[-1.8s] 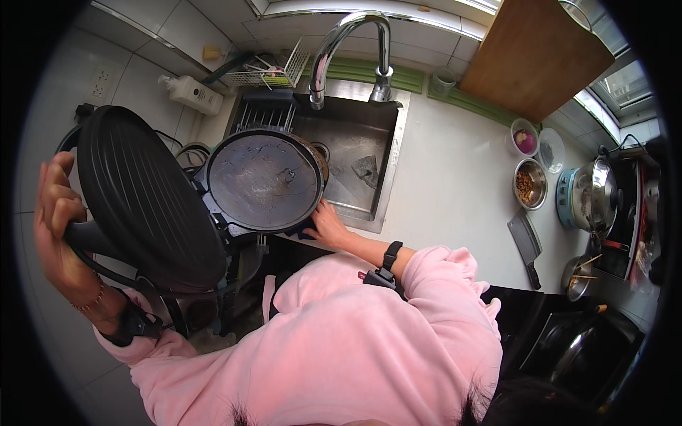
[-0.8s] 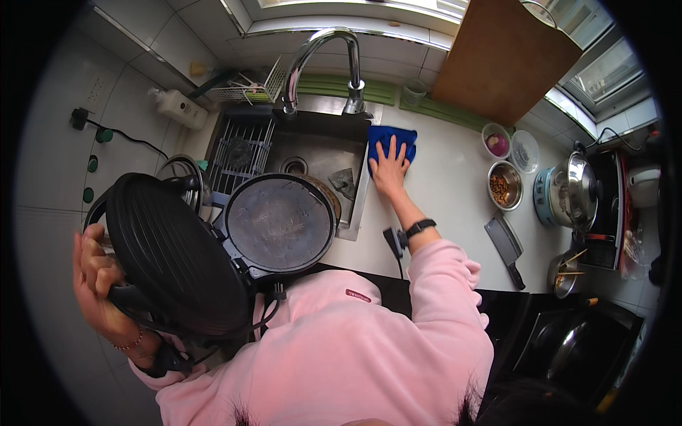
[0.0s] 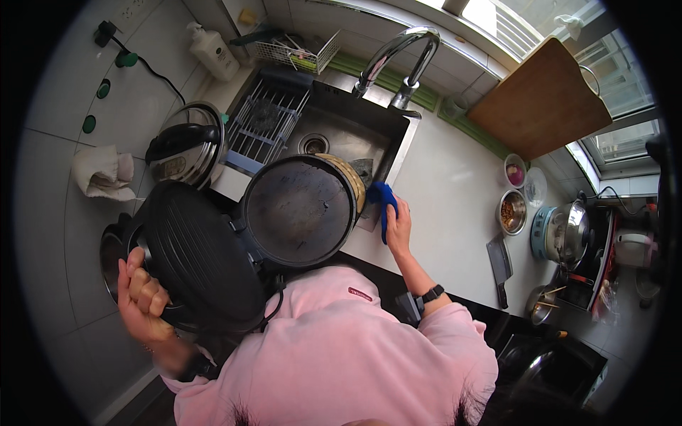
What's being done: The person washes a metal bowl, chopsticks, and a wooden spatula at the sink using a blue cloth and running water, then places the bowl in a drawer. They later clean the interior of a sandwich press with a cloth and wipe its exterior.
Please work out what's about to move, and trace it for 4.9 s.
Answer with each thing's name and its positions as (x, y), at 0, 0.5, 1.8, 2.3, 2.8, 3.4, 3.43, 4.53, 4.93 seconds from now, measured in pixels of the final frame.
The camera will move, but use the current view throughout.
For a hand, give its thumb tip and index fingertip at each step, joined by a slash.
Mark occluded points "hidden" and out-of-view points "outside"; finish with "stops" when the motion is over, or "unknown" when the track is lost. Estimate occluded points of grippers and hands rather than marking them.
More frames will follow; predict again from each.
black and gold sandwich press: (243, 236) (225, 234) (228, 241) (224, 245) (234, 244) (232, 241) (231, 241) (243, 225) (243, 199)
blue cloth: (385, 204) (305, 156) (266, 199) (263, 219) (292, 254) (347, 178) (344, 184) (419, 202) (415, 200)
left hand: (119, 258)/(125, 274) (141, 259)/(148, 273) (143, 247)/(147, 263) (133, 248)/(138, 264) (121, 238)/(124, 254) (126, 246)/(129, 262) (126, 246)/(129, 262) (86, 185)/(86, 207) (86, 91)/(82, 109)
right hand: (385, 209)/(385, 197) (315, 156)/(311, 151) (269, 229)/(260, 218) (279, 246)/(271, 244) (320, 273)/(306, 272) (349, 174)/(349, 160) (348, 172)/(349, 159) (381, 202)/(392, 183) (339, 171)/(343, 161)

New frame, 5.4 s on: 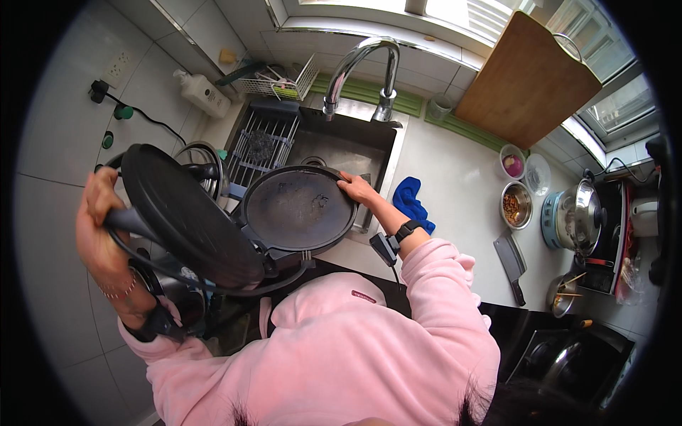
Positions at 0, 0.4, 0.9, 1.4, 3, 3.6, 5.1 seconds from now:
black and gold sandwich press: (241, 224) (241, 240) (236, 252) (235, 248) (225, 253) (226, 256) (266, 234)
blue cloth: (411, 206) (411, 206) (417, 212) (316, 171) (292, 191) (295, 205) (421, 223)
left hand: (91, 173)/(90, 189) (130, 256)/(135, 267) (150, 270)/(157, 283) (151, 264)/(157, 277) (161, 268)/(166, 284) (166, 265)/(170, 279) (223, 204)/(233, 221)
right hand: (338, 183)/(340, 173) (345, 195)/(354, 173) (376, 200)/(383, 179) (330, 179)/(323, 165) (319, 211)/(298, 200) (288, 214)/(273, 197) (434, 226)/(425, 218)

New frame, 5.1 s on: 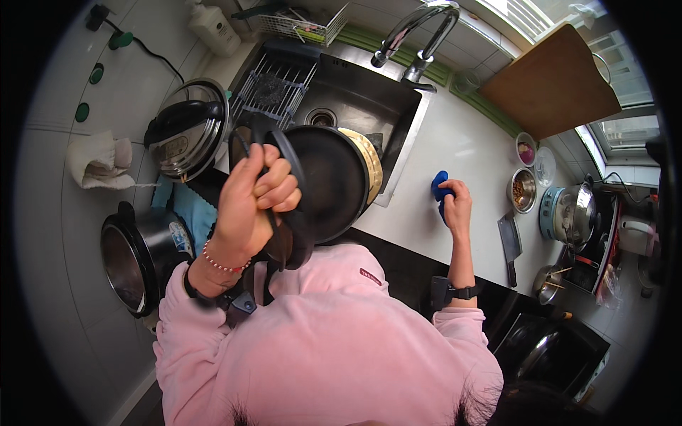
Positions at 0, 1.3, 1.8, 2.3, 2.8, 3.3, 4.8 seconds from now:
black and gold sandwich press: (307, 183) (308, 183) (307, 185) (299, 191) (302, 197) (301, 193) (308, 190)
blue cloth: (441, 192) (436, 200) (413, 190) (354, 180) (363, 221) (360, 216) (333, 162)
left hand: (252, 142)/(265, 164) (365, 163)/(376, 162) (348, 184)/(359, 182) (339, 197)/(345, 204) (340, 195)/(349, 202) (346, 189)/(353, 195) (247, 188)/(254, 184)
right hand: (452, 196)/(445, 187) (387, 153)/(385, 147) (427, 173)/(424, 162) (358, 183)/(370, 157) (358, 228)/(377, 220) (368, 197)/(380, 190) (329, 159)/(341, 136)

